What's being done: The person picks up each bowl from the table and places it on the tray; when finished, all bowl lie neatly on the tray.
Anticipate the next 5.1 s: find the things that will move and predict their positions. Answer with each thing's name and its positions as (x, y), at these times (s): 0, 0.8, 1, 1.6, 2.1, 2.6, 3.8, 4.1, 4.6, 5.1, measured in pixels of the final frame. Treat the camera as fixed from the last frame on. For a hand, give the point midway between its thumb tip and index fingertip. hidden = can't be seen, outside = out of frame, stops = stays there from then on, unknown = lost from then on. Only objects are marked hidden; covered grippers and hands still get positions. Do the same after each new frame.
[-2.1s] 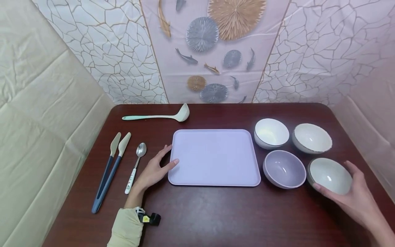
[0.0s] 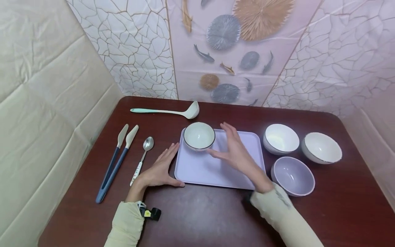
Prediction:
cream bowl with scalloped rim: (322, 148) (322, 148) (323, 149) (324, 148) (277, 174) (237, 140) stops
right hand: (218, 138) (344, 154) (335, 151) (329, 149) (283, 171) (243, 140) (245, 136) (259, 160) (304, 177) (297, 176)

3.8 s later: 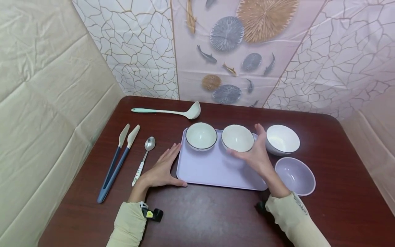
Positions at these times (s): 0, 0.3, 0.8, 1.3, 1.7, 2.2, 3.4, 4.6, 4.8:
purple bowl: (294, 176) (294, 176) (294, 176) (294, 177) (299, 177) (225, 172) (203, 165) stops
right hand: (247, 136) (261, 160) (305, 177) (298, 177) (302, 176) (230, 170) (212, 162) (290, 138) (288, 139)

